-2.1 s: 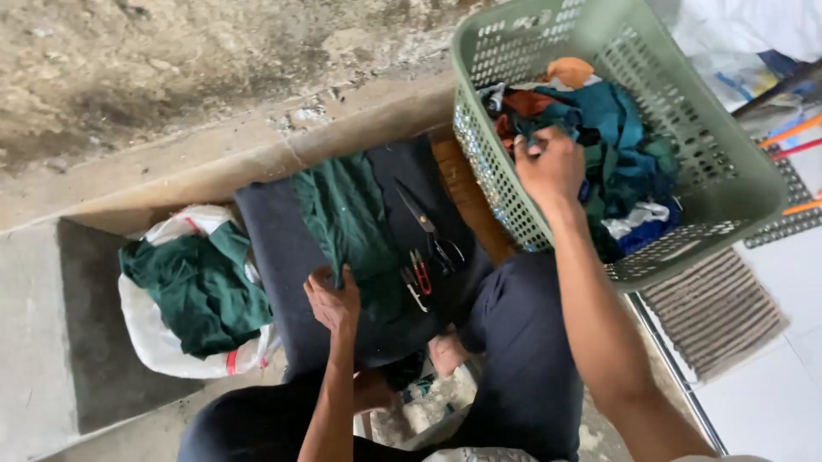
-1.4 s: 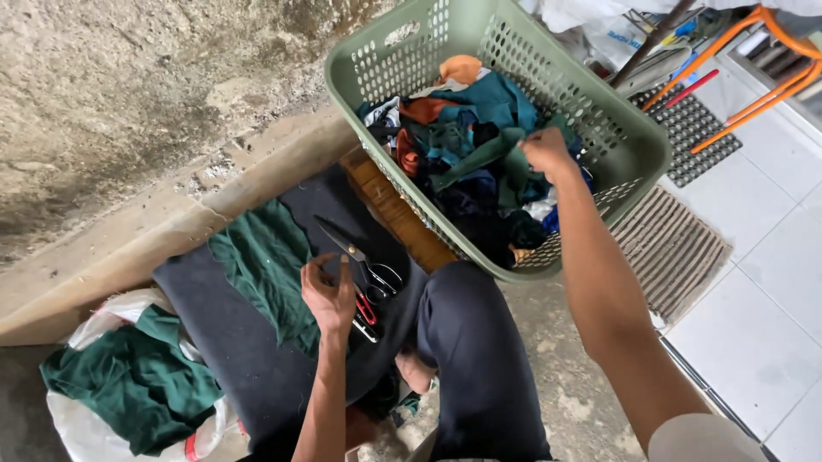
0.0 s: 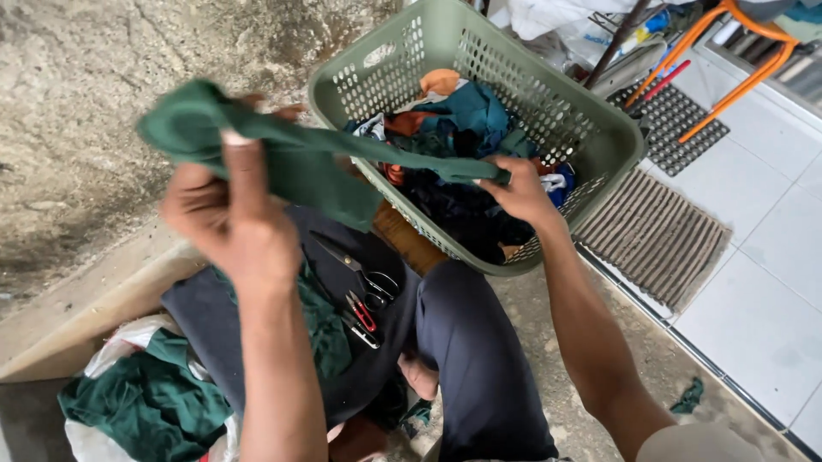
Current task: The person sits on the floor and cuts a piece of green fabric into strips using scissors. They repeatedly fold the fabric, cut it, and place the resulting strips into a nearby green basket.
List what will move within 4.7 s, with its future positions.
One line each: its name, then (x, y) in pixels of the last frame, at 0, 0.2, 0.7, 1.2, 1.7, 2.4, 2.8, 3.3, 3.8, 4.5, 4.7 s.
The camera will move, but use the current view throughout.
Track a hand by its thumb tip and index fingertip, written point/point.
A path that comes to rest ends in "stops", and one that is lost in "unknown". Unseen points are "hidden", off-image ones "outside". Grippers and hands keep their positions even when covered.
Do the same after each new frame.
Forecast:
long dark green fabric piece: (289, 154) (259, 179) (411, 179) (335, 175) (182, 202) (186, 222) (224, 243) (171, 252) (101, 328) (100, 347) (106, 360)
blue fabric strip: hidden hidden (370, 188) (389, 151) (229, 151) (327, 184) (401, 168) (412, 168) (502, 168) (461, 185) (461, 185)
left hand: (245, 131)/(265, 131) (198, 145)/(214, 139) (474, 169)/(454, 135) (310, 126)/(286, 93) (37, 192)/(115, 213) (119, 223)/(153, 217) (210, 258)/(183, 213) (205, 254)/(182, 218) (195, 220)/(161, 202) (87, 286)/(6, 319) (31, 391)/(38, 323)
right hand: (477, 182)/(474, 168) (498, 145)/(496, 136) (406, 175)/(404, 157) (439, 193)/(430, 170) (462, 155)/(463, 125) (507, 138)/(511, 152) (551, 98)/(545, 110) (599, 94)/(592, 106) (617, 126)/(613, 136) (300, 309)/(271, 251) (264, 330)/(269, 312)

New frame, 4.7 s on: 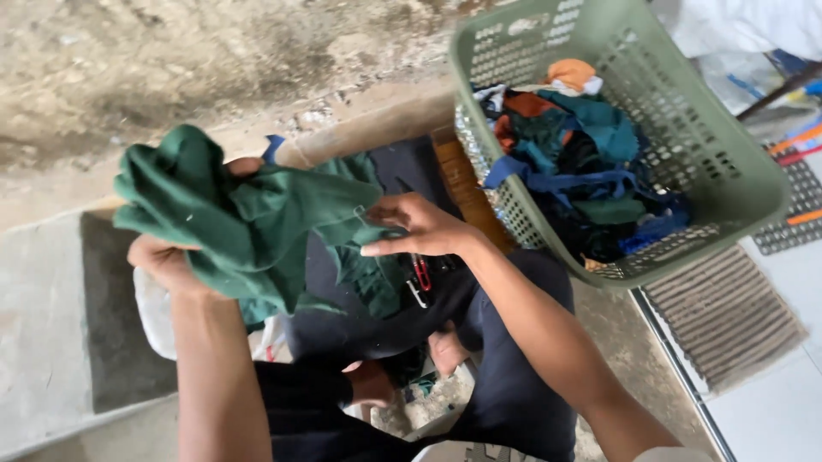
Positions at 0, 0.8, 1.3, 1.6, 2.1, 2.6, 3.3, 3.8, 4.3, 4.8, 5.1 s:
long dark green fabric piece: (238, 221) (309, 285) (306, 254) (316, 250) (287, 269) (290, 290) (304, 320) (308, 327) (299, 329) (307, 313) (307, 316)
left hand: (178, 222)/(196, 165) (267, 280)/(311, 254) (330, 247)/(303, 212) (289, 223)/(295, 247) (198, 253)/(201, 278) (262, 258)/(247, 254) (359, 269)/(363, 258) (362, 290)/(369, 263) (355, 286)/(358, 242) (368, 303)/(334, 222) (365, 290)/(352, 233)
right hand: (367, 248)/(374, 233) (386, 156)/(372, 139) (320, 167)/(312, 165) (354, 171)/(343, 170) (395, 194)/(393, 192) (401, 193)/(402, 194) (376, 239)/(367, 237) (363, 235)/(357, 224) (385, 217)/(384, 245) (385, 209)/(357, 221) (376, 241)/(353, 227)

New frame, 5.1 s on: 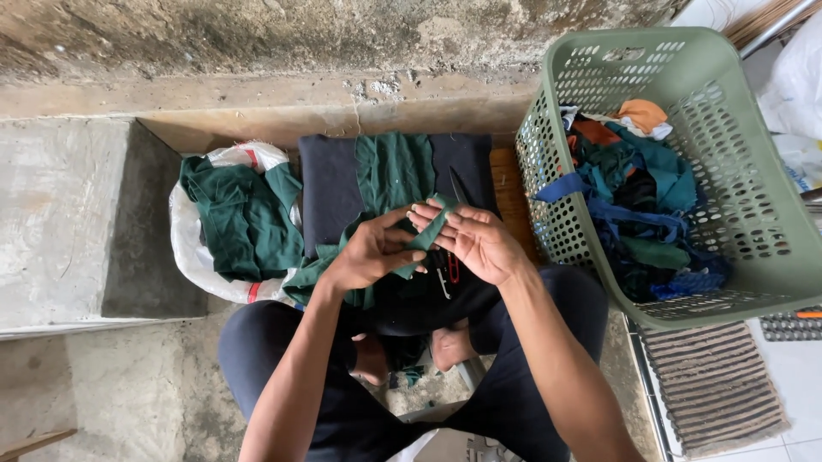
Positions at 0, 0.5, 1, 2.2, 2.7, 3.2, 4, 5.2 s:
long dark green fabric piece: (362, 269) (370, 274) (382, 268) (368, 276) (366, 277) (358, 264) (373, 264) (364, 274)
large black-handled scissors: (461, 195) (461, 195) (461, 195) (461, 195) (461, 195) (467, 212) (467, 218) (467, 250)
left hand: (426, 260)/(425, 203) (416, 196)/(412, 231) (430, 184)/(411, 215) (427, 242)/(430, 237) (429, 239)/(433, 238) (421, 233)/(425, 233) (408, 216)/(405, 214) (408, 237)/(414, 218)
right hand: (449, 216)/(428, 198) (427, 240)/(410, 217) (454, 206)/(418, 219) (450, 189)/(431, 185) (452, 185)/(433, 183) (467, 213)/(475, 212) (467, 253)/(491, 226) (517, 310)/(505, 276)

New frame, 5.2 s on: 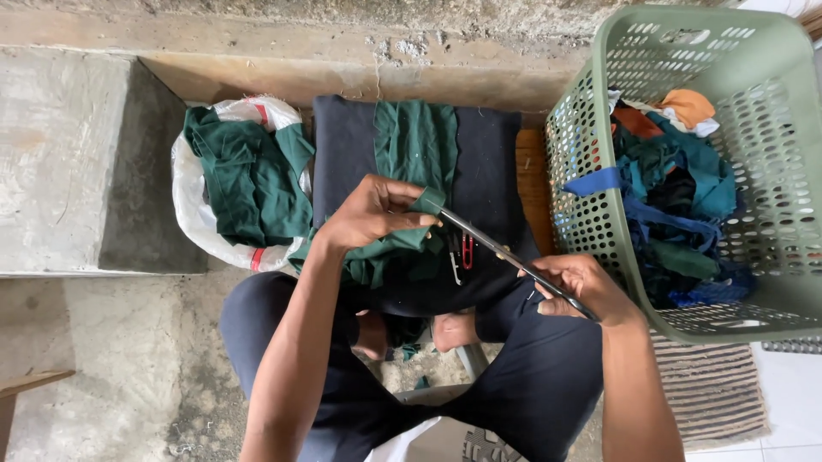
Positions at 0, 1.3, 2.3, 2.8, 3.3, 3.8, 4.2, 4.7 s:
long dark green fabric piece: (379, 259) (379, 260) (378, 259) (379, 250) (379, 246) (379, 237) (390, 233) (387, 253)
large black-handled scissors: (503, 252) (501, 253) (497, 253) (511, 215) (488, 201) (488, 254) stops
left hand: (431, 224)/(438, 203) (431, 229)/(439, 206) (437, 234)/(445, 208) (422, 221)/(430, 192) (402, 204)/(408, 182) (400, 189)/(402, 169) (367, 152)/(360, 135) (380, 166)/(374, 148)
right hand: (536, 311)/(527, 273) (530, 303)/(518, 271) (525, 300)/(516, 280) (514, 262)/(519, 249) (479, 229)/(495, 216) (422, 242)/(426, 220) (468, 191)/(467, 184) (454, 295)/(441, 278)

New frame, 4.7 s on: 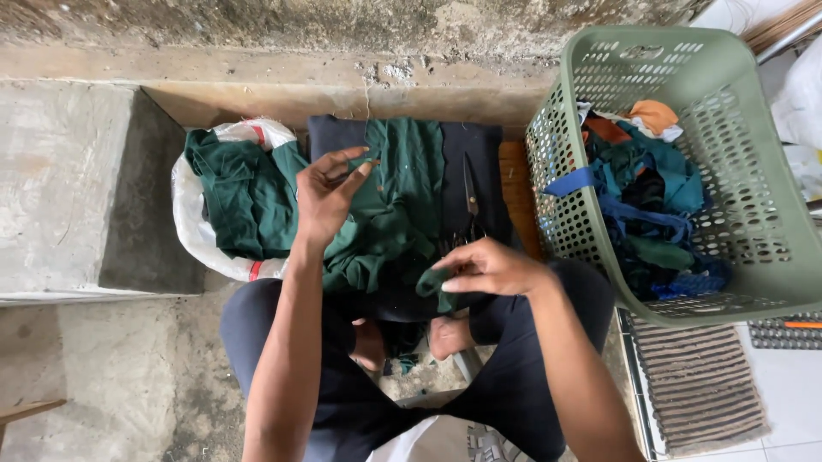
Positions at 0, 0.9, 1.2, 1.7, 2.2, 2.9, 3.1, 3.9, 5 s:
long dark green fabric piece: (381, 246) (408, 231) (414, 221) (413, 226) (422, 225) (418, 180) (419, 161) (418, 196) (401, 215)
left hand: (372, 166)/(367, 150) (417, 211)/(416, 218) (422, 225)/(419, 219) (424, 222)/(412, 210) (420, 237)/(413, 231) (379, 216)/(359, 227) (352, 180)/(341, 197) (360, 240)/(348, 239) (418, 212)/(409, 167)
right hand: (446, 284)/(432, 269) (449, 140)/(446, 156) (462, 137)/(457, 145) (446, 192)/(445, 172) (475, 189)/(461, 173) (570, 101)/(565, 91) (575, 96)/(577, 80) (550, 110)/(552, 103) (420, 178)/(414, 181)

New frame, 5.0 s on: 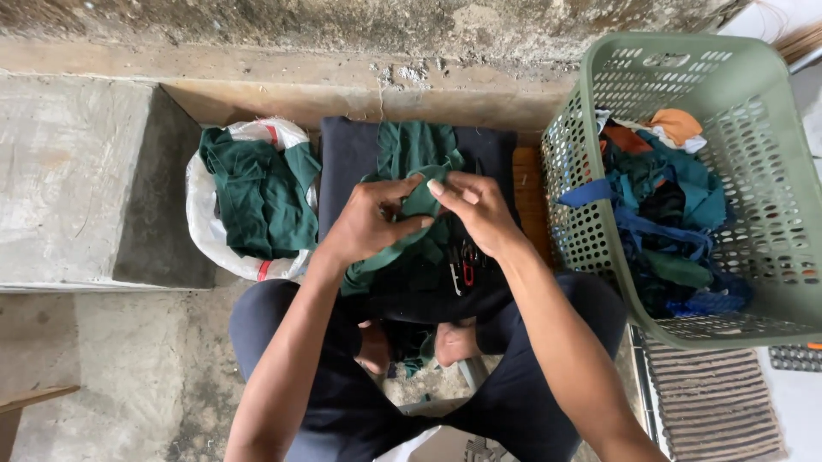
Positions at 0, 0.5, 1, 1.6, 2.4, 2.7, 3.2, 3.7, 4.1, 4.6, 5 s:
long dark green fabric piece: (411, 225) (429, 194) (429, 180) (416, 181) (409, 206) (411, 215) (417, 214) (416, 210) (411, 185) (413, 206) (410, 216)
large black-handled scissors: (478, 237) (478, 237) (478, 237) (478, 237) (478, 237) (478, 237) (478, 237) (478, 237) (478, 237) (482, 211) (472, 208)
left hand: (428, 222)/(421, 176) (414, 238)/(374, 239) (382, 240)/(328, 243) (420, 167)/(429, 115) (399, 126)/(409, 104) (383, 129)/(409, 112) (370, 111)/(401, 111) (386, 110)/(375, 122) (406, 96)/(369, 103) (436, 162)/(430, 144) (418, 190)/(426, 171)
right hand: (432, 187)/(425, 189) (523, 90)/(522, 100) (597, 3)/(596, 15) (471, 140)/(437, 167) (433, 330)/(435, 331) (426, 366)/(443, 370) (442, 392)/(447, 385) (440, 385)/(449, 374) (463, 294)/(459, 294) (467, 249)/(492, 235) (485, 252)/(489, 247)

